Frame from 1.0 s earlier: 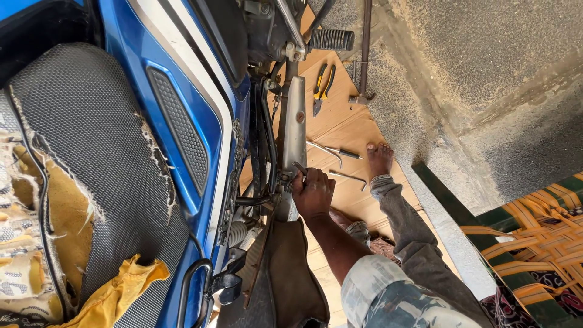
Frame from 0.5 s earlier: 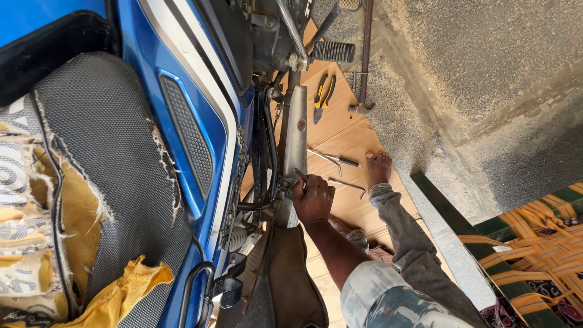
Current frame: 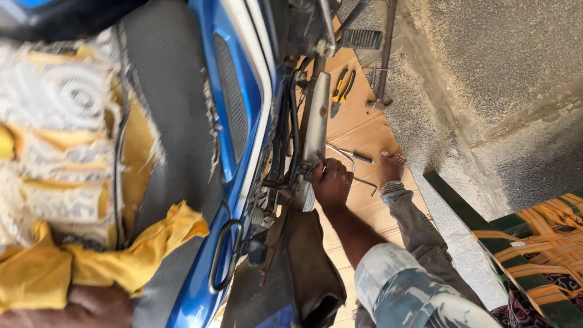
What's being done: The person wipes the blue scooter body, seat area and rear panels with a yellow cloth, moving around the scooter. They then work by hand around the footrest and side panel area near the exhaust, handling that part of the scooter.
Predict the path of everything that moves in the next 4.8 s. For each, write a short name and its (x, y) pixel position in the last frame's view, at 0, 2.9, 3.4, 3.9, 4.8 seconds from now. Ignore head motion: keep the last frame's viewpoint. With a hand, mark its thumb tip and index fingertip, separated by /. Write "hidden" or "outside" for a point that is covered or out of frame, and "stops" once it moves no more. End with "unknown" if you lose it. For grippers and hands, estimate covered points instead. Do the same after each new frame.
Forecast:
flat metal wrench: (322, 161) (330, 128) stops
right hand: (320, 162)/(325, 166) (322, 130)/(335, 132) (300, 146)/(335, 140) (295, 151)/(337, 145) (302, 152)/(333, 148)

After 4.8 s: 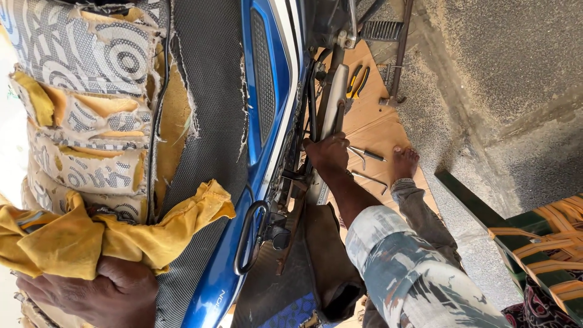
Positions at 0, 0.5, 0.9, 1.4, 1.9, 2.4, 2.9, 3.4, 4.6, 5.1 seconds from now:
flat metal wrench: (339, 121) (339, 121) (339, 119) (336, 117) (335, 115) (335, 116) (338, 113) (331, 123) (338, 112) (335, 110)
left hand: (96, 255)/(38, 244) (96, 255)/(40, 240) (97, 250)/(51, 229) (69, 240)/(28, 218) (53, 244)/(13, 230) (53, 237)/(1, 223) (66, 250)/(25, 226) (101, 237)/(46, 230) (103, 234)/(86, 249) unknown
right hand: (306, 143)/(338, 141) (306, 142)/(336, 138) (306, 143)/(334, 139) (301, 134)/(330, 142) (300, 134)/(332, 138) (298, 137)/(331, 139) (302, 136)/(332, 139) (323, 127)/(323, 142) (329, 123)/(331, 136) (326, 119)/(329, 133)

